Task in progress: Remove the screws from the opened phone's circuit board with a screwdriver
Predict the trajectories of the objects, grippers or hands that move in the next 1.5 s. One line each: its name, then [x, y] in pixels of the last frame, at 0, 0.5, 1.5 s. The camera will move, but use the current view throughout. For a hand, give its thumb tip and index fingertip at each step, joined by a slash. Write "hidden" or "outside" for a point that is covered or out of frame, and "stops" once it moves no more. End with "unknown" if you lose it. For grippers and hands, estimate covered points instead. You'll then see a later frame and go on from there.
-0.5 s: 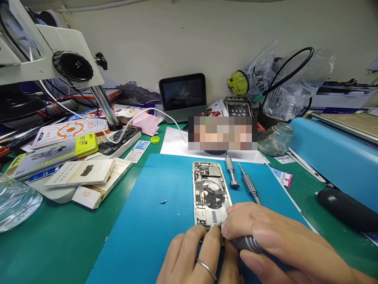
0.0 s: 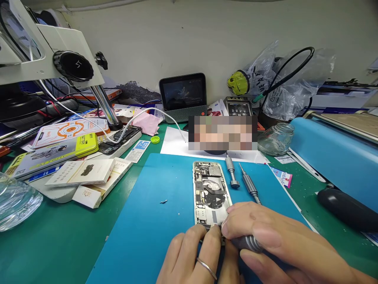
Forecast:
gray precision screwdriver: [245, 242] [246, 237] [268, 225]
right hand: [250, 243]/[244, 234] [245, 239]/[240, 215] [247, 228]/[281, 192]

